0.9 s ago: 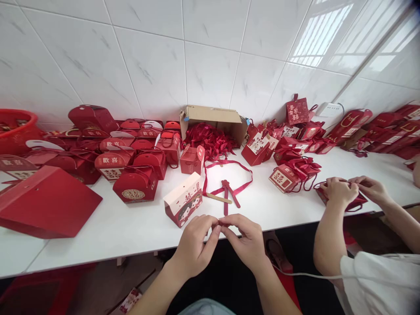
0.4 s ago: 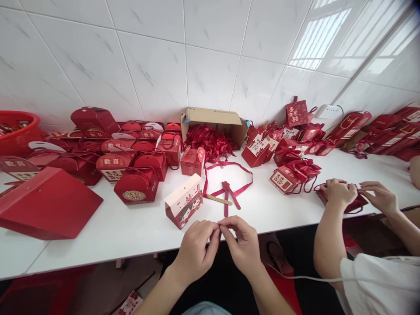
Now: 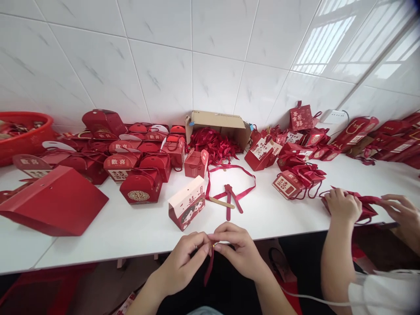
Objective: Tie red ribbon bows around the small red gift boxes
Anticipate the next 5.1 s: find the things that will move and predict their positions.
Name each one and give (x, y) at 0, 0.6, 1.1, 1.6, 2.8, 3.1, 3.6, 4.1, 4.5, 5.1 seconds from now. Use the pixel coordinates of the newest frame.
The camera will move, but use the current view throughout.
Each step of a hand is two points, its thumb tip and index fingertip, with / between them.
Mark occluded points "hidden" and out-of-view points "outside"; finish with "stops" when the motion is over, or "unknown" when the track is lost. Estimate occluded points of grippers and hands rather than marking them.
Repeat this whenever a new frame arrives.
cartoon couple gift box: (188, 203) (186, 203) (197, 220) (198, 220) (199, 249) (211, 240) (208, 240) (210, 241) (208, 231) (206, 244)
red handle strap: (210, 260) (204, 238) (198, 223) (198, 222) (177, 230) (194, 243) (196, 250) (192, 249) (196, 262) (191, 258)
left hand: (208, 242)/(204, 259) (187, 207)/(168, 184) (195, 212)/(198, 210) (195, 212)/(198, 213) (163, 222)/(156, 214) (188, 236)/(197, 232) (200, 244)/(206, 235) (197, 243)/(204, 240) (195, 259)/(207, 251) (194, 256)/(197, 245)
right hand: (215, 247)/(208, 237) (213, 229)/(211, 228) (206, 217)/(204, 216) (204, 213)/(200, 214) (204, 246)/(209, 241) (209, 250)/(212, 246) (212, 245)/(216, 243) (211, 247)/(214, 243) (211, 249)/(214, 252) (207, 249)/(212, 247)

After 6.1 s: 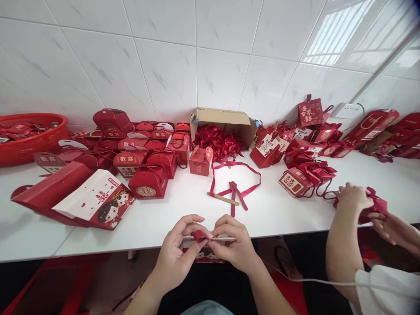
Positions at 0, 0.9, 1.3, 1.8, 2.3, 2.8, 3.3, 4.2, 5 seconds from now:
cartoon couple gift box: (210, 246) (283, 196) (275, 174) stops
red handle strap: (233, 202) (233, 202) (233, 202) (233, 202) (219, 214) (219, 221) (219, 224) (226, 235) (226, 248)
gold handle strap: (224, 199) (227, 198) (222, 203) (196, 192) stops
left hand: (203, 236)/(202, 223) (222, 210)/(229, 199) (219, 212)/(224, 204) (218, 216)/(220, 207) (212, 238)/(215, 224) (202, 237)/(203, 237) (205, 242)/(207, 242) (207, 249)/(210, 251) (200, 248)/(209, 241)
right hand: (210, 243)/(208, 238) (281, 204)/(293, 201) (239, 192)/(240, 188) (255, 212)/(247, 207) (243, 213)/(243, 202) (245, 222)/(239, 213) (230, 216)/(224, 211) (231, 221)/(227, 216) (223, 242)/(217, 246)

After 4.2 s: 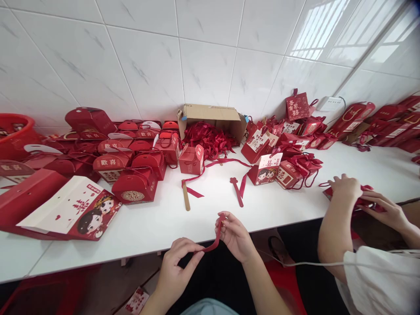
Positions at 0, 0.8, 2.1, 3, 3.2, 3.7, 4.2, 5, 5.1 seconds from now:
cartoon couple gift box: (74, 209) (74, 209) (74, 209) (75, 214) (76, 215) (172, 230) (203, 223) stops
red handle strap: (216, 240) (213, 257) (205, 279) (205, 276) (203, 278) (204, 272) (198, 235) (195, 233) (195, 233)
left hand: (201, 251)/(203, 253) (193, 251)/(203, 243) (196, 261)/(197, 268) unknown
right hand: (224, 221)/(220, 215) (216, 243)/(210, 248) (205, 264)/(196, 272) (209, 258)/(201, 267) (209, 260)/(200, 267) (213, 256)/(208, 264) (212, 222)/(204, 227) (211, 217)/(201, 221) (210, 218)/(201, 222)

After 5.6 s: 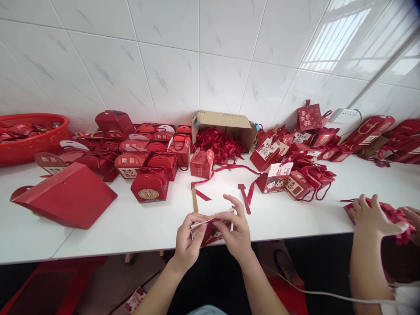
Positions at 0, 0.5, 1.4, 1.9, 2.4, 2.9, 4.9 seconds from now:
cartoon couple gift box: (213, 227) (216, 228) (218, 238) (217, 237) (218, 234) (216, 239) (228, 216)
red handle strap: (208, 233) (202, 233) (200, 237) (200, 247) (203, 259) (202, 253) (225, 206)
left hand: (202, 225)/(206, 224) (204, 230)/(196, 222) (195, 238)/(205, 231) (202, 243)/(208, 239) (202, 257)/(213, 251) (204, 253)/(211, 247) (196, 232)/(185, 205)
right hand: (218, 220)/(215, 215) (224, 223)/(231, 221) (218, 246)/(226, 242) (218, 245)/(225, 241) (217, 245)/(225, 245) (217, 246)/(225, 244) (233, 226)/(234, 210)

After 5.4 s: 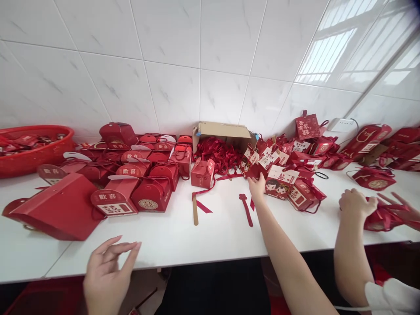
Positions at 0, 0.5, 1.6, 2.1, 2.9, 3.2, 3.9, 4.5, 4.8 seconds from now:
plain red gift box: (60, 208) (60, 208) hidden hidden (188, 227) (200, 222) stops
gold handle strap: (228, 177) (229, 178) (220, 221) (236, 227) (239, 240) (243, 255) (231, 295) (226, 297) (230, 302)
left hand: (139, 244)/(118, 238) (106, 237)/(79, 237) unknown
right hand: (250, 176)/(257, 170) (228, 186)/(229, 180) (226, 224)/(224, 222) (217, 214)/(211, 213) (237, 224)/(235, 219) (239, 233)/(234, 225) (224, 270)/(224, 271) (213, 272)/(212, 267) (210, 272)/(208, 268)

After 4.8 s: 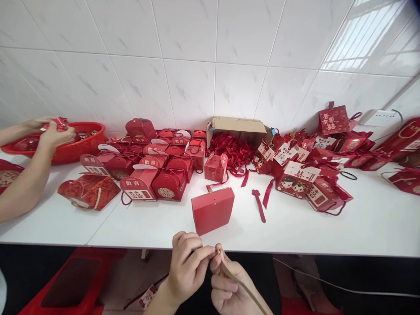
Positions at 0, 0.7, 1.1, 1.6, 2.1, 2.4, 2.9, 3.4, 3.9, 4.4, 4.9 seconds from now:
plain red gift box: (213, 211) (213, 211) (213, 211) (216, 213) (223, 225) (223, 228) (223, 228) (224, 229) (224, 232) (229, 240) (228, 241)
gold handle strap: (241, 284) (232, 283) (237, 278) (226, 232) (222, 232) (221, 233) (220, 232) (225, 227) (220, 226) (218, 236) (209, 239)
left hand: (206, 249)/(213, 251) (205, 246)/(208, 252) (199, 233)/(184, 214) (209, 210)/(197, 191) (215, 216)/(214, 210) (215, 216)/(216, 215) (216, 215)/(215, 215) (222, 227)/(216, 214) (218, 226)/(215, 221) (217, 238)/(213, 221) (202, 242)/(199, 247)
right hand: (222, 255)/(220, 252) (216, 251)/(216, 244) (226, 247)/(225, 241) (236, 232)/(235, 234) (231, 224)/(227, 226) (228, 223)/(223, 224) (229, 220)/(224, 219) (228, 217)/(231, 205) (227, 223)/(226, 212) (231, 226)/(239, 225) (233, 231)/(242, 231)

